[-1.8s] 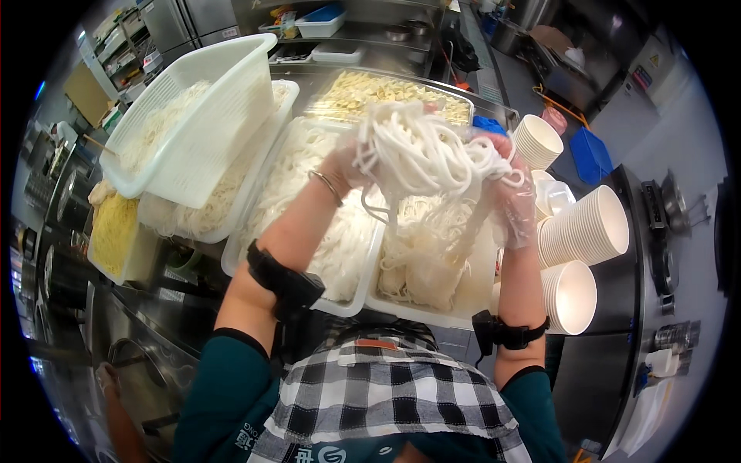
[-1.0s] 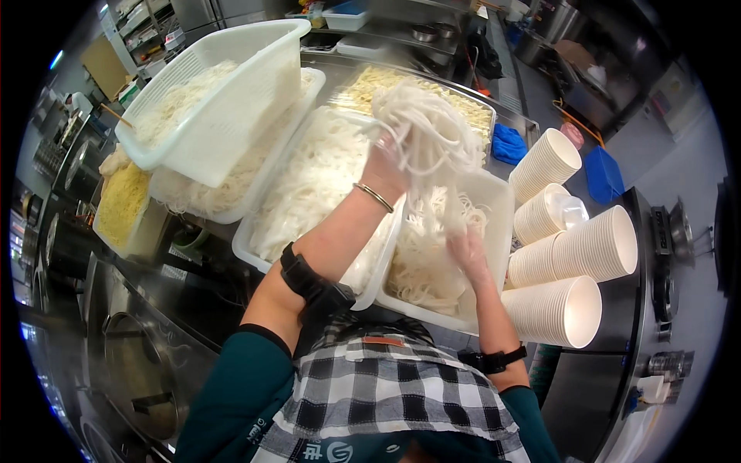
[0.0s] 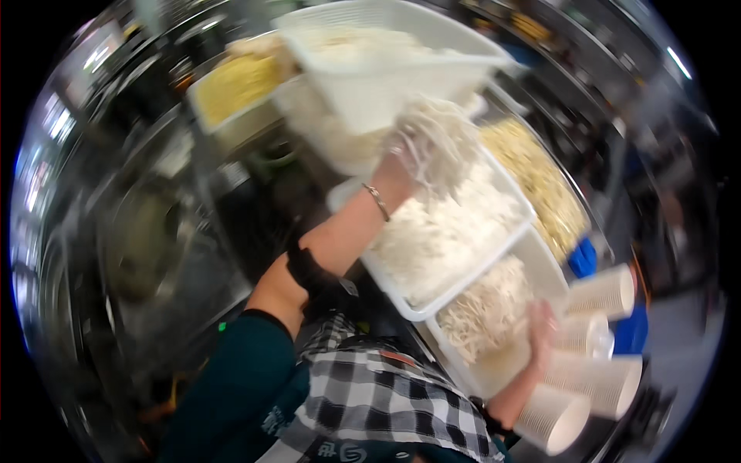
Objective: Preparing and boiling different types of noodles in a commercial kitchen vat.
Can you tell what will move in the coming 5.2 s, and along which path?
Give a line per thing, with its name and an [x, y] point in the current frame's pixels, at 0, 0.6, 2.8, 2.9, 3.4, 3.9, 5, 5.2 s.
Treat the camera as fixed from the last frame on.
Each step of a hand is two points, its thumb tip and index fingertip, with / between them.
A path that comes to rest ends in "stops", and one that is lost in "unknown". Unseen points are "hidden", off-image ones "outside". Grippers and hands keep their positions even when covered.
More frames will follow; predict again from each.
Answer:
bunch of thick white noodles: [438, 145] [208, 261] [124, 244] [125, 242] [130, 185] [210, 133] hidden hidden
perforated steel noodle basket: hidden [173, 142] [173, 142] [173, 142] [206, 137] [192, 124] [214, 148] [214, 148]
left hand: [439, 148]/[439, 129] [182, 258]/[201, 230] [106, 240]/[119, 221] [105, 238]/[120, 221] [125, 179]/[130, 166] [208, 130]/[211, 130] [189, 280]/[190, 277] [203, 299]/[203, 297]
right hand: [533, 307]/[544, 303] [414, 189]/[405, 183] [314, 286]/[314, 290] [309, 284]/[310, 290] [216, 94]/[220, 86] [185, 70]/[183, 68] [184, 162]/[183, 159] [186, 164]/[184, 171]

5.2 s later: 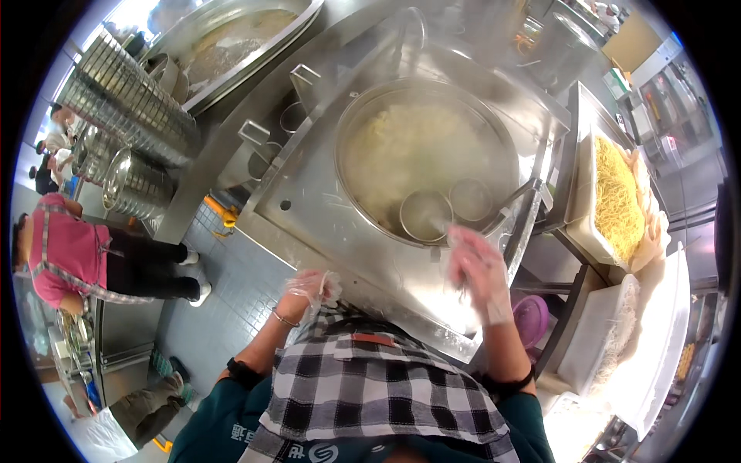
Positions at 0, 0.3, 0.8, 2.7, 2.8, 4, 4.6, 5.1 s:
perforated steel noodle basket: [426, 215] [432, 218] [421, 214] hidden hidden hidden [407, 215] [410, 215]
perforated steel noodle basket: [265, 161] [265, 161] [265, 161] [272, 165] [252, 176] [221, 164] [259, 165] [259, 165]
portion of cooked white noodles: hidden [434, 216] [419, 215] hidden hidden hidden hidden hidden
left hand: [326, 288]/[327, 285] [321, 296]/[324, 289] [276, 247]/[284, 251] [265, 251]/[262, 230] [268, 252]/[264, 231] [217, 202]/[222, 195] [253, 118]/[277, 111] [267, 119]/[281, 122]
right hand: [464, 244]/[451, 232] [432, 315]/[426, 299] [461, 239]/[464, 233] [494, 202]/[498, 194] [484, 201]/[488, 195] [465, 204]/[465, 202] [444, 208]/[447, 206] [444, 212]/[445, 206]

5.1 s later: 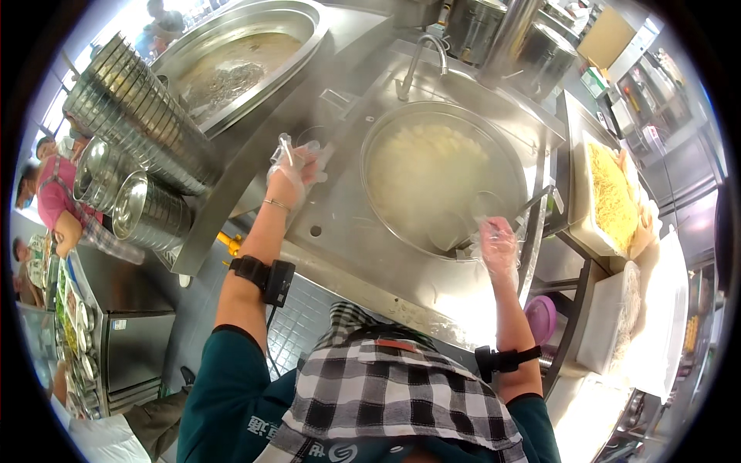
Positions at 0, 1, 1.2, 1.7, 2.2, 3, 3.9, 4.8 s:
left hand: [294, 143]/[307, 146] [406, 107]/[401, 104] [392, 98]/[390, 96] [403, 94]/[397, 92] [407, 113]/[420, 111] [460, 170]/[443, 156] [530, 146]/[521, 142] [567, 151]/[573, 141]
right hand: [486, 227]/[487, 221] [480, 236]/[483, 234] [474, 238]/[476, 234] [475, 241]/[482, 231] [564, 256]/[570, 244] [596, 196]/[591, 174] [630, 170]/[628, 168] [648, 161]/[646, 156]

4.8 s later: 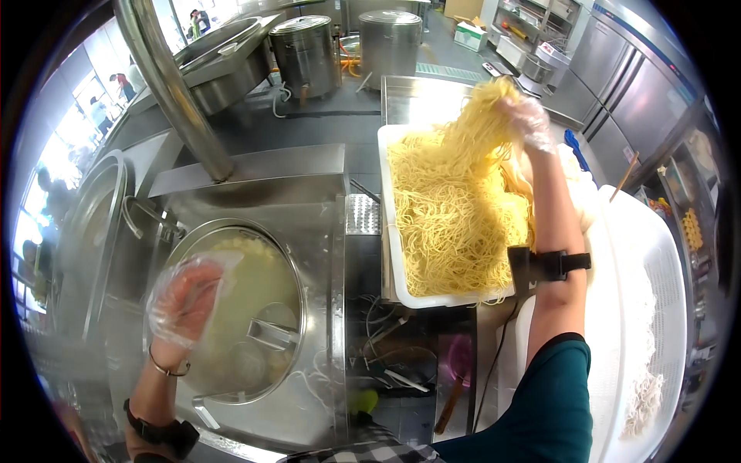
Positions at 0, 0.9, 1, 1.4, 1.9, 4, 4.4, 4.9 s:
perforated steel noodle basket: hidden hidden hidden hidden hidden [98, 371] [82, 410] [128, 376]
bunch of thin yellow noodles: [486, 118] [504, 45] [491, 42] [492, 117] [466, 44] [138, 369] [100, 367] hidden
portion of cooked white noodles: hidden hidden hidden hidden hidden [157, 408] [172, 404] [192, 398]
left hand: [210, 287]/[207, 267] [517, 77]/[503, 67] [493, 69]/[484, 53] [458, 118]/[464, 109] [442, 36]/[447, 31] [82, 372]/[86, 375] [77, 423]/[71, 409] [133, 394]/[129, 385]
right hand: [503, 100]/[498, 94] [509, 58]/[502, 43] [470, 112]/[474, 100] [518, 96]/[518, 91] [511, 154]/[519, 138] [122, 355]/[122, 335] [109, 374]/[92, 345] [202, 400]/[211, 388]

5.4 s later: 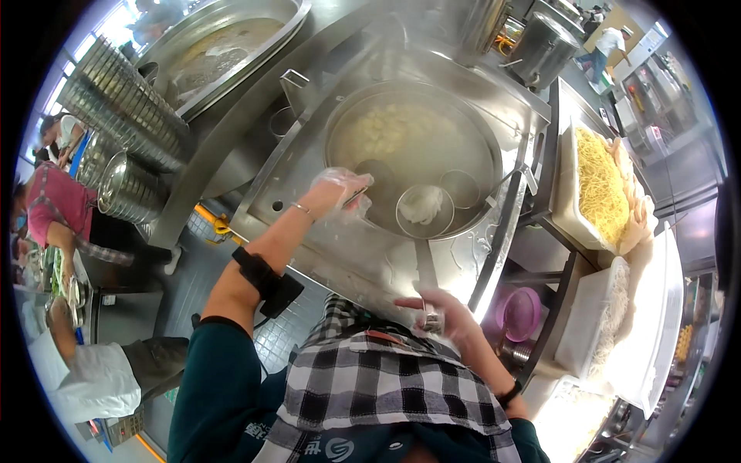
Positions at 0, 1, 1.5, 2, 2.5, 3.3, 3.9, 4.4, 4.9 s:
perforated steel noodle basket: [424, 211] [444, 212] [433, 217] [442, 206] [441, 163] [439, 144] [436, 209] [408, 209] [415, 209]
perforated steel noodle basket: [374, 182] [360, 168] stops
steel bowl: hidden [109, 182] [123, 175] [192, 209] [405, 221] [390, 234] [210, 226] [83, 324] [94, 314]
portion of cooked white noodles: [421, 205] [434, 211] [422, 212] [430, 195] [413, 210] [387, 234] [215, 222] [82, 322] [92, 315]
left hand: [367, 180]/[354, 195] [245, 120]/[233, 120] [111, 198]/[111, 200] [176, 246]/[178, 247] [386, 236]/[378, 196] [360, 237]/[358, 213] [201, 263]/[206, 257] [93, 325]/[95, 320] [104, 324]/[103, 320]
right hand: [422, 291]/[413, 284] [434, 304]/[421, 292] [435, 295]/[426, 282] [436, 296]/[431, 282] [440, 292]/[447, 276] [451, 284]/[452, 271] [445, 296]/[439, 303] [448, 223]/[454, 215] [523, 177]/[532, 176]

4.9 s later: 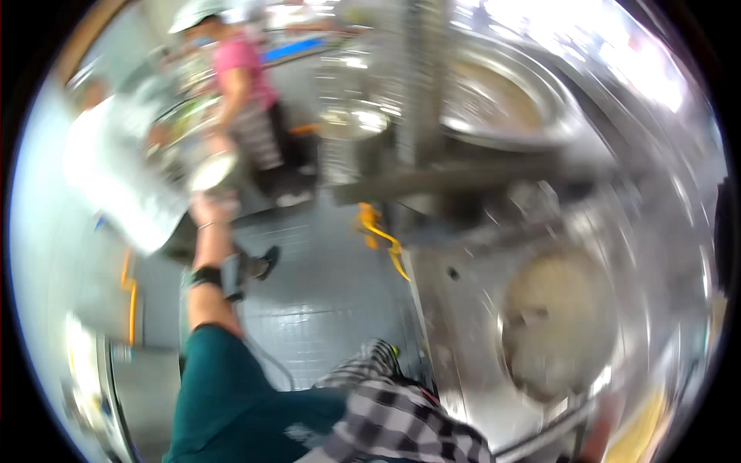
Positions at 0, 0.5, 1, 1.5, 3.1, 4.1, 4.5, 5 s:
bunch of thick white noodles: hidden hidden hidden [558, 368] [574, 379] [570, 350] [568, 338] [555, 341]
perforated steel noodle basket: hidden hidden hidden [559, 371] [576, 386] [636, 314] [656, 295] [645, 290]
steel bowl: [215, 174] [203, 183] [186, 153] hidden hidden hidden hidden hidden
steel bowl: [357, 122] [357, 122] [357, 122] [357, 122] [333, 109] [566, 348] [562, 334] [555, 337]
portion of cooked white noodles: [213, 172] [203, 181] [184, 149] hidden hidden hidden hidden hidden
left hand: [214, 189]/[216, 184] [200, 192]/[200, 191] [242, 156]/[247, 159] [397, 171]/[399, 176] [316, 129]/[316, 130] [570, 357]/[586, 325] [541, 345]/[555, 322] [524, 344]/[545, 317]
right hand: [605, 389]/[610, 393] [566, 387]/[557, 389] [557, 393]/[546, 395] [543, 415]/[541, 420] [550, 430]/[552, 432] [558, 404]/[578, 398] [575, 404]/[600, 396] [568, 413]/[581, 399]

